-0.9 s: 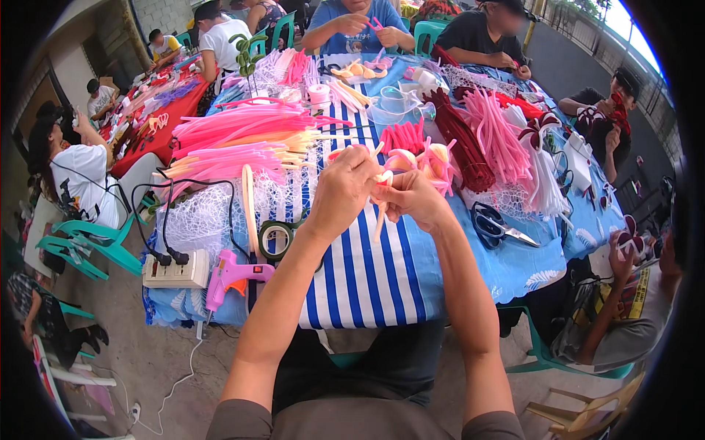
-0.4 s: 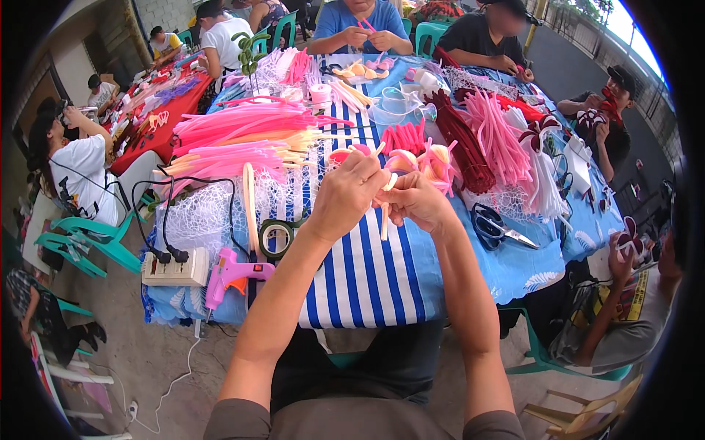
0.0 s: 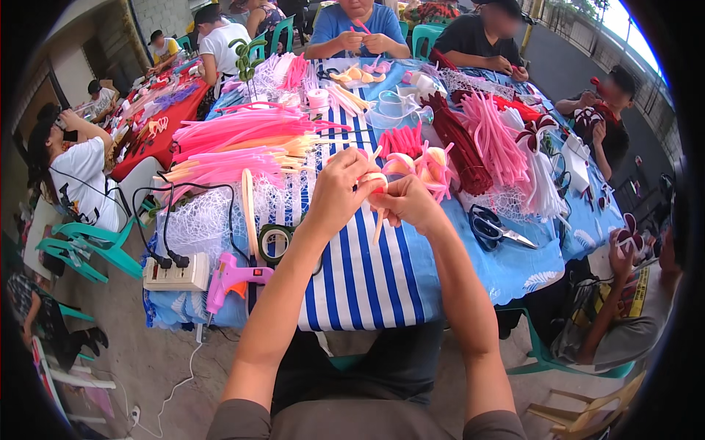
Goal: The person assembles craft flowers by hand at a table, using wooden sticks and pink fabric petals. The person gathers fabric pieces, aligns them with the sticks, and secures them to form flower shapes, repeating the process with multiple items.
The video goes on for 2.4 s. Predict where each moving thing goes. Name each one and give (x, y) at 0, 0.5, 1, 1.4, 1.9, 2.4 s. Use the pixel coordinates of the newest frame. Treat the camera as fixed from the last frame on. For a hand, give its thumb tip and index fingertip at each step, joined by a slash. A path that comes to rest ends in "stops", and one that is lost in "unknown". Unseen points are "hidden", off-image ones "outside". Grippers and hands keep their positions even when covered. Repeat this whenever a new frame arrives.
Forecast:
pink and cream pipe-cleaner petal: (373, 183) (383, 170) (361, 180) (367, 166) (374, 182) (375, 183)
left hand: (376, 181)/(374, 173) (346, 147)/(342, 156) (351, 161)/(358, 161) (343, 147)/(360, 155) (368, 167)/(366, 157) (369, 167)/(366, 158)
right hand: (367, 195)/(373, 209) (380, 178)/(389, 189) (371, 194)/(373, 180) (374, 189)/(374, 190) (379, 173)/(376, 173) (382, 172)/(376, 177)

